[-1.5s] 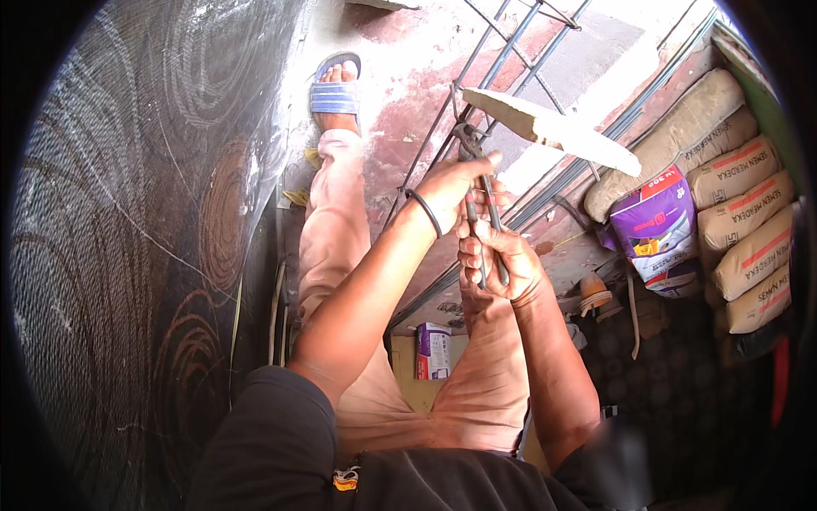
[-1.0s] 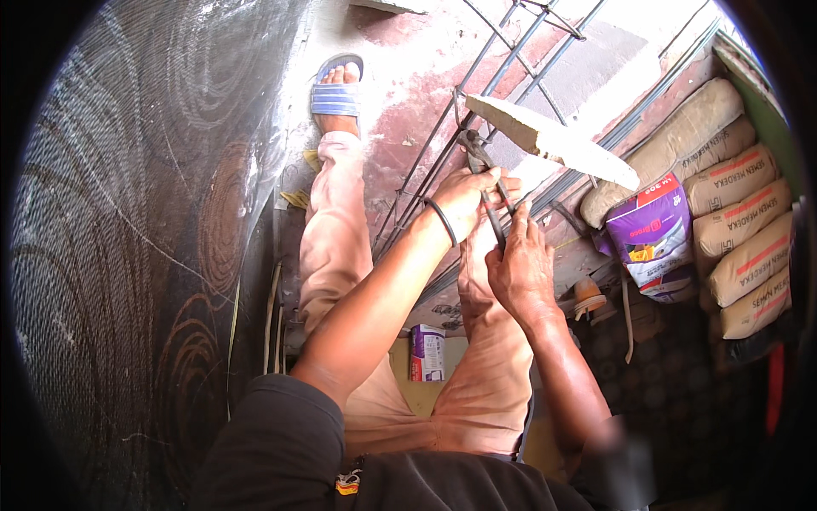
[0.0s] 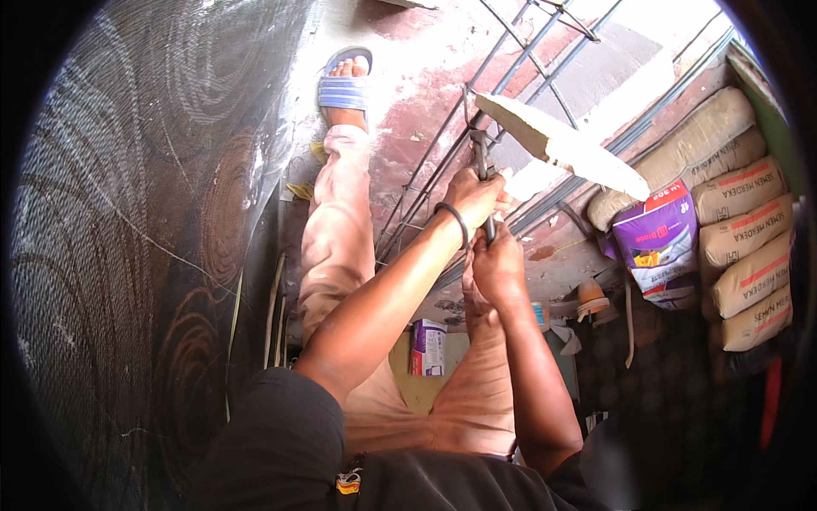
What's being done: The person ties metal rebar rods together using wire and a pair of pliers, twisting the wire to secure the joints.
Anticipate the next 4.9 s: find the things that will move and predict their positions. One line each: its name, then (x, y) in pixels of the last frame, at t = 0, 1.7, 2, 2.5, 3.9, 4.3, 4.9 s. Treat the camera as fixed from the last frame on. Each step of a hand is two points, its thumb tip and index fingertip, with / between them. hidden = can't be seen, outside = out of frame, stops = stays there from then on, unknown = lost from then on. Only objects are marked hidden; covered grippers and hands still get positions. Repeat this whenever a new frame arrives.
metal pliers: (485, 176) (602, 345) (629, 349) (463, 441) hidden (377, 402) (424, 276)
left hand: (505, 170)/(503, 182) (390, 367)/(383, 350) (426, 352)/(424, 342) (432, 399)/(433, 385) (388, 409)/(393, 412) (367, 401)/(371, 399) (424, 280)/(419, 274)
right hand: (481, 233)/(486, 228) (593, 352)/(587, 351) (625, 351)/(620, 350) (491, 433)/(491, 416) (436, 419)/(436, 407) (484, 340)/(481, 332) (465, 284)/(463, 279)

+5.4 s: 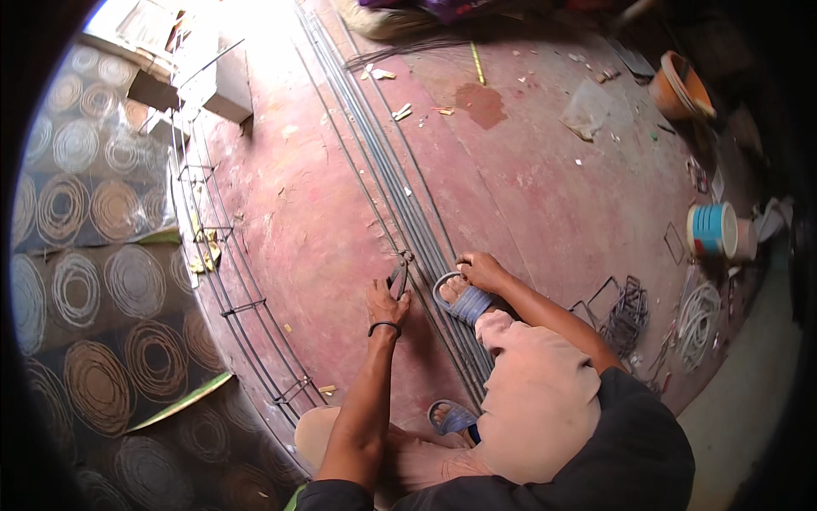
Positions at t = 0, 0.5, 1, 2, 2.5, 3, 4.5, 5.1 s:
metal pliers: (398, 275) (396, 292) stops
torn cardboard piece: (153, 91) (153, 91) (153, 91) (153, 91) (153, 91) (181, 94) (211, 20) (254, 159)
left hand: (409, 295)/(389, 282) (337, 274)/(315, 263) outside (137, 286)/(172, 300) (176, 79)/(219, 75) unknown
right hand: (461, 266)/(459, 264) (490, 266)/(490, 264) (683, 334)/(677, 341) outside (157, 60)/(165, 63) (168, 94)/(172, 95) (194, 18)/(198, 21) (193, 122)/(195, 133)

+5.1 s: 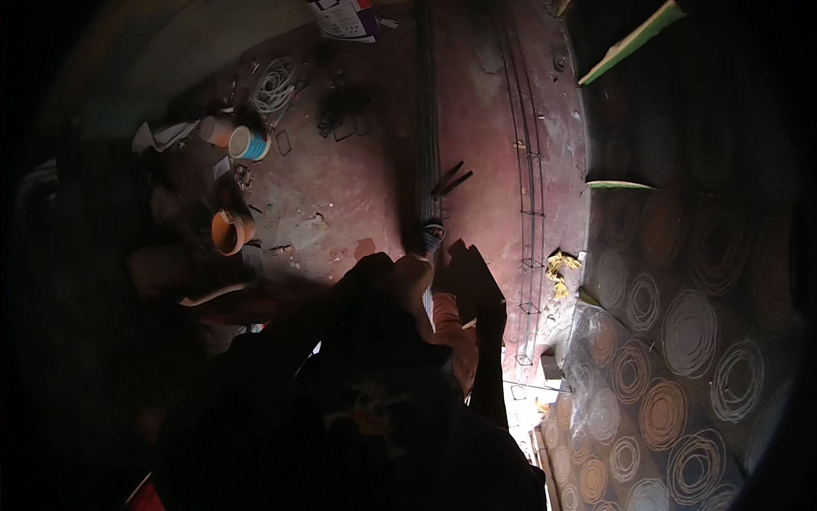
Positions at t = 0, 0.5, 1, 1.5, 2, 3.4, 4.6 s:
torn cardboard piece: (470, 275) (463, 175) (378, 107) (324, 86) stops
left hand: (405, 269)/(394, 258) (365, 232)/(351, 229) (344, 185)/(333, 190) (337, 185)/(325, 188) (334, 153)/(326, 154) (305, 157)/(311, 141) (407, 305)/(406, 304)
right hand: (484, 310)/(488, 306) (471, 183)/(476, 178) (372, 96)/(379, 92) (391, 135)/(392, 136) (417, 181)/(417, 185) (360, 294)/(358, 298) (387, 305)/(390, 309)

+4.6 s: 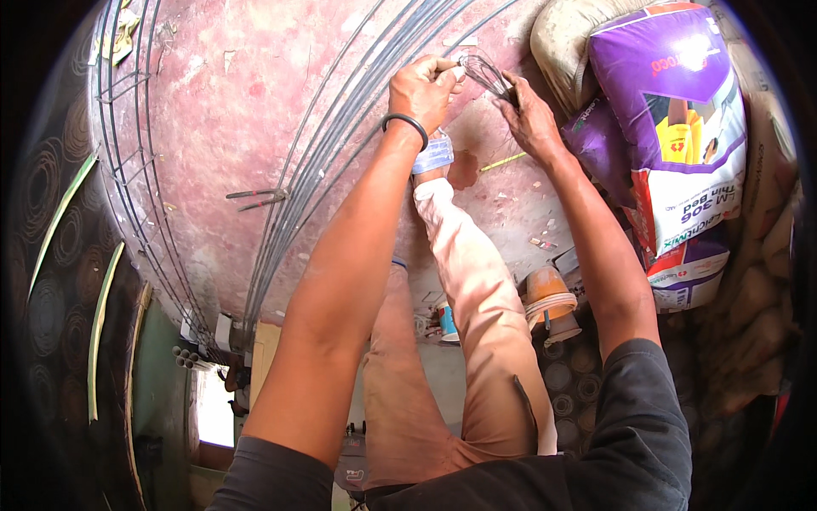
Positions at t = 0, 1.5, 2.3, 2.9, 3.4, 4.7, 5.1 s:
bundle of tie wire: (493, 80) outside hidden hidden hidden hidden hidden
left hand: (454, 72)/(455, 69) (248, 510)/(246, 509) outside outside (212, 500)/(210, 492) (201, 460)/(204, 460) (190, 412)/(196, 416)
right hand: (500, 98)/(504, 80) outside/(330, 505) outside outside (233, 493)/(224, 480) (209, 446)/(204, 443) (210, 419)/(209, 416)

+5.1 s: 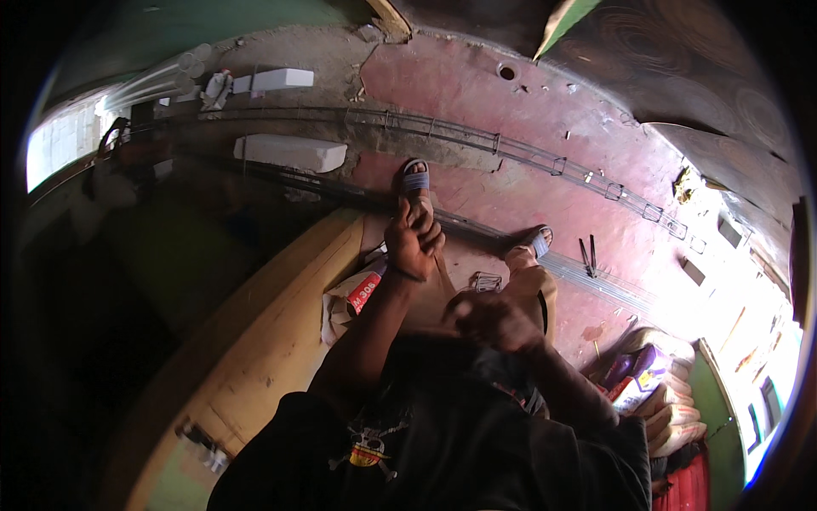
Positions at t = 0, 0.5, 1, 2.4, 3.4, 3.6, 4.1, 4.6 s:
strand of tie wire: hidden (393, 206) (446, 198) (456, 127) (434, 130) (434, 126) (430, 146) (427, 148)
left hand: (401, 196)/(412, 222) (364, 145)/(370, 163) (405, 164)/(412, 173) (429, 136)/(428, 132) (422, 141)/(425, 139) (426, 139)/(429, 139) (427, 138)/(429, 141) (422, 138)/(422, 140)
right hand: (475, 285)/(477, 279) (404, 227)/(391, 242) (457, 211)/(455, 200) (471, 125)/(473, 123) (443, 120)/(446, 115) (442, 114)/(444, 109) (432, 153)/(431, 148) (436, 162)/(434, 152)

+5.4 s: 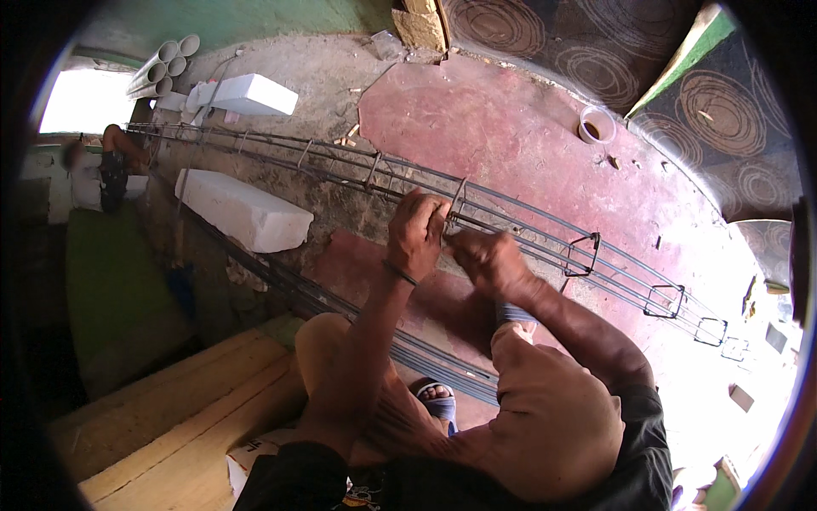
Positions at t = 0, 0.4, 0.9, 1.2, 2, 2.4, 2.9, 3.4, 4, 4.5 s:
metal pliers: (661, 408) (661, 408) (661, 408) (661, 408) (661, 408) (661, 408) (661, 408) (661, 408) (636, 408) (618, 404)
left hand: (438, 210)/(441, 209) (438, 194)/(435, 194) (441, 203)/(432, 199) (445, 203)/(442, 195) (444, 207)/(451, 190) (451, 225)/(455, 219) (443, 211)/(451, 210) (435, 213)/(457, 221) (403, 196)/(399, 209) (411, 211)/(393, 208)
right hand: (458, 251)/(453, 239) (463, 265)/(459, 249) (451, 267)/(446, 247) (452, 262)/(449, 246) (453, 263)/(450, 244) (458, 263)/(456, 245) (435, 268)/(433, 231) (571, 325)/(567, 310) (630, 396)/(638, 398) (613, 398)/(618, 415)

